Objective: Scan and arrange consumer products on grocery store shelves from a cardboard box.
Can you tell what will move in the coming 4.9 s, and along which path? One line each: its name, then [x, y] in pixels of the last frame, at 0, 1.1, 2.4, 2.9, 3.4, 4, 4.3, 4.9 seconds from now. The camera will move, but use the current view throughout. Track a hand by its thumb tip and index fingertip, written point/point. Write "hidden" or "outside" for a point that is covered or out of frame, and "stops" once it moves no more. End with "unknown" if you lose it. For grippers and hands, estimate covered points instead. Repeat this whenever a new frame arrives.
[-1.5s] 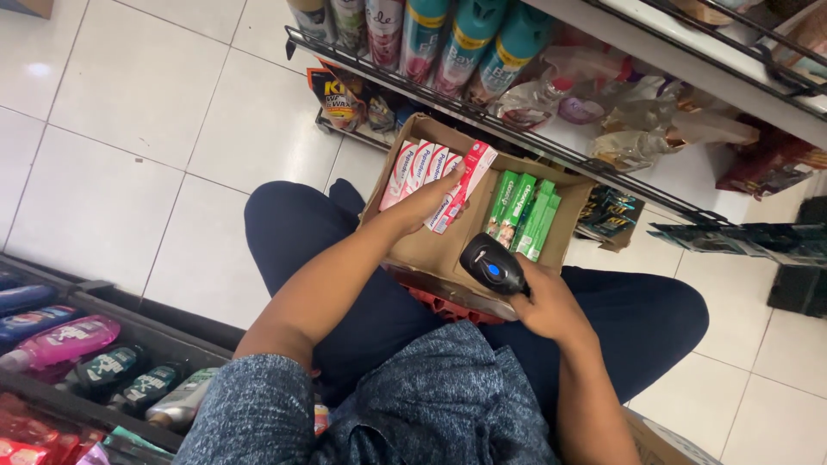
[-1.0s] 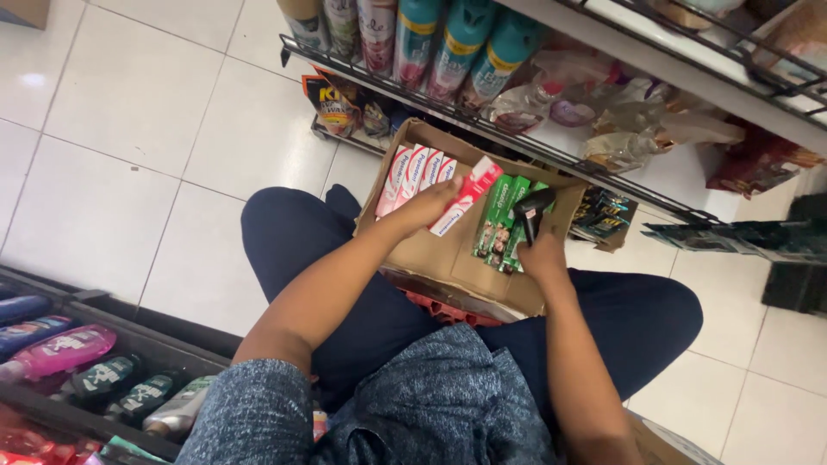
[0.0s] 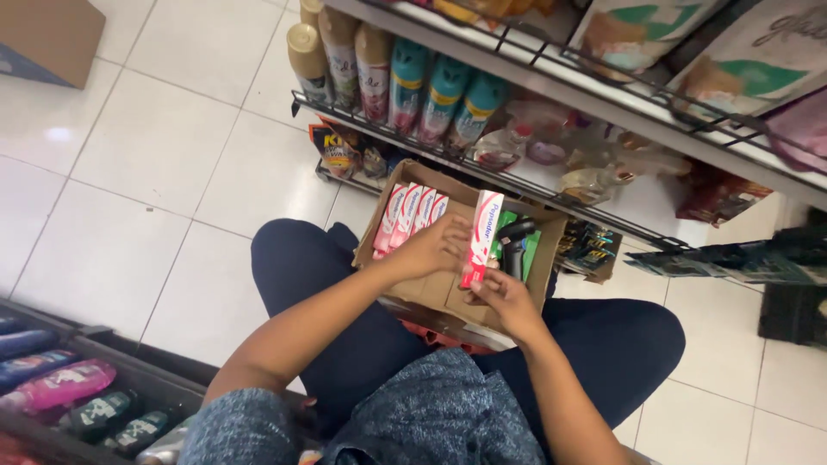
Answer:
black handheld barcode scanner: [514, 242] [514, 242] [514, 242] [514, 242] [514, 242] [514, 242] [496, 231] [484, 230]
right hand: [474, 283]/[468, 276] [548, 206]/[545, 172] [519, 164]/[504, 161] [535, 219]/[529, 195] [515, 255]/[505, 231] [477, 261]/[484, 259] [483, 253]/[512, 232] [482, 247]/[502, 225]

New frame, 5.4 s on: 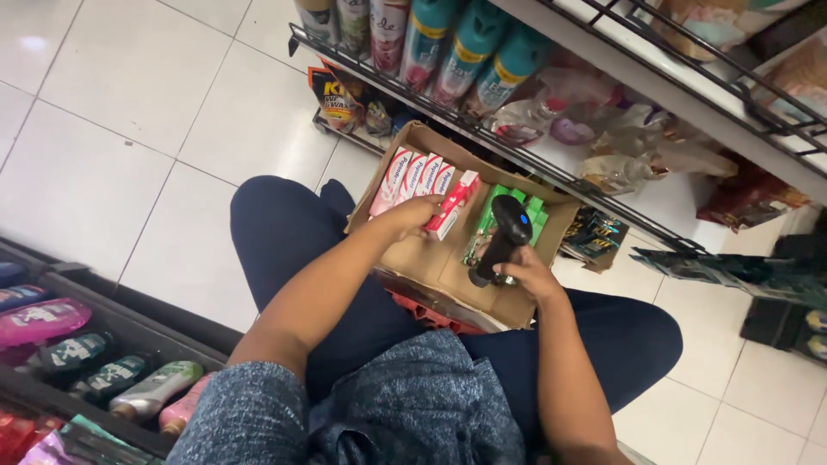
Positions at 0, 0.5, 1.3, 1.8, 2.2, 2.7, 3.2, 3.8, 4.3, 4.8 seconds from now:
black handheld barcode scanner: [505, 232] [497, 241] [494, 239] [536, 222] [524, 220] stops
red and white Pepsodent toothpaste box: [452, 204] [450, 203] [444, 204] [459, 219] [460, 227] [472, 226] [470, 192] hidden hidden hidden
left hand: [443, 211]/[452, 205] [442, 193]/[449, 216] [440, 198]/[442, 211] [459, 230]/[450, 223] [463, 248]/[457, 229] [461, 251]/[459, 229] [449, 249]/[458, 200] unknown
right hand: [494, 270]/[491, 231] [500, 272]/[492, 257] [499, 268]/[498, 245] [512, 249]/[548, 225] [475, 255]/[485, 250] [460, 270]/[459, 257] [474, 253]/[475, 228] [567, 211]/[555, 208] [572, 186]/[567, 188] [580, 193]/[576, 191]

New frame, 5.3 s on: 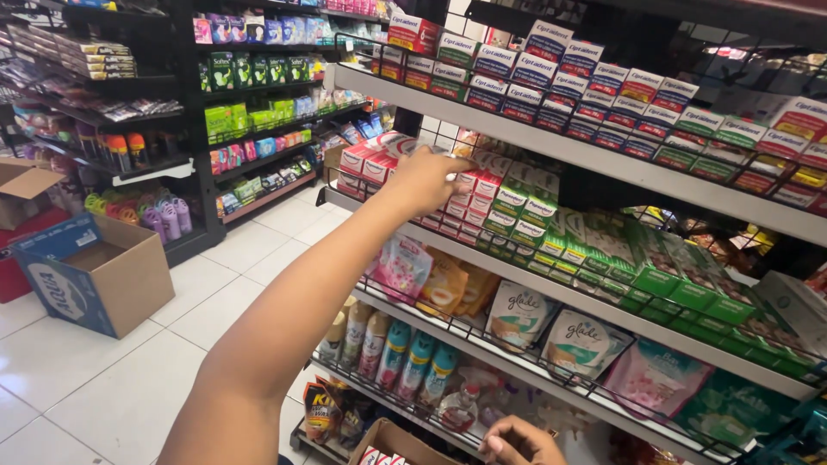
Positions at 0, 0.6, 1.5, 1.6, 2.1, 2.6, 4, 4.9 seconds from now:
left hand: [468, 189]/[472, 168] [467, 191]/[473, 167] [460, 196]/[466, 153] [459, 193]/[455, 140] outside outside outside [397, 453]/outside
right hand: [493, 438]/[490, 441] [493, 443]/[490, 444] [502, 445]/[499, 447] [499, 445]/[496, 445] outside outside outside outside

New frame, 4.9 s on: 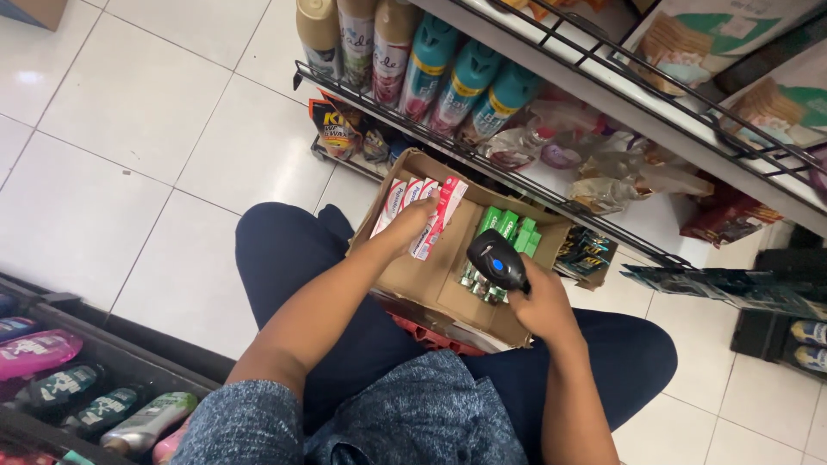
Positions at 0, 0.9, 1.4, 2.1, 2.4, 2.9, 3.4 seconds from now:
black handheld barcode scanner: [498, 262] [481, 281] [504, 253] [516, 245] [528, 246] stops
left hand: [436, 191]/[455, 209] [433, 190]/[451, 207] [428, 191]/[440, 199] [438, 200]/[450, 194] [450, 221]/[451, 201] [453, 221]/[439, 203] [441, 227]/[427, 213]
right hand: [513, 293]/[508, 261] [504, 307]/[491, 272] [506, 283]/[515, 260] [503, 271]/[528, 251] [504, 266]/[542, 254] [504, 265]/[534, 251] [474, 286]/[484, 283]

